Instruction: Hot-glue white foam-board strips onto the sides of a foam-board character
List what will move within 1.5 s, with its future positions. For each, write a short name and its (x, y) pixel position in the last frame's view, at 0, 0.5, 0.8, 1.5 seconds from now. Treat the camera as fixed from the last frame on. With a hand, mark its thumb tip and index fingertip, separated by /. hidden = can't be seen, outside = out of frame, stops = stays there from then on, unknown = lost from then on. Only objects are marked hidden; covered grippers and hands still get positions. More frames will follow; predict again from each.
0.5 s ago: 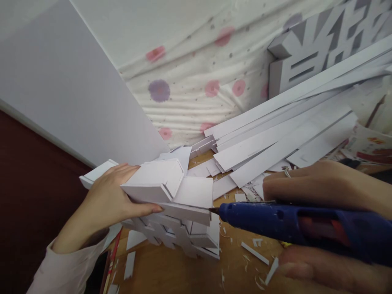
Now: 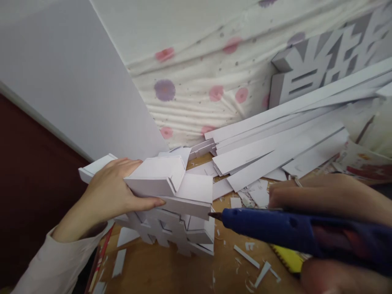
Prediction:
white foam-board character: (159, 198) (152, 212) (148, 219) (148, 220)
blue hot glue gun: (315, 234) (234, 191) (237, 204) (236, 198)
left hand: (161, 196)/(147, 183) (159, 203)/(144, 188) (158, 216)/(141, 190) (161, 214)/(141, 157)
right hand: outside/(307, 242) (200, 230)/(207, 179) (198, 229)/(210, 195) (201, 221)/(211, 184)

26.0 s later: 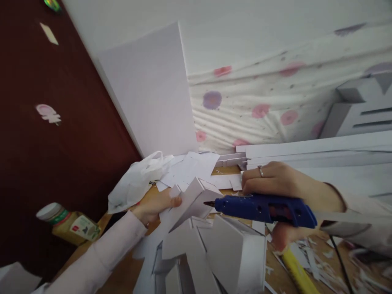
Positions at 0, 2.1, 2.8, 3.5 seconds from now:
blue hot glue gun: (266, 209) (263, 201) (289, 182) (256, 171)
long translucent glue stick: (349, 218) (337, 214) hidden hidden
right hand: (284, 254)/(252, 210) (254, 225)/(261, 201) (299, 181)/(281, 208) (246, 146)/(252, 189)

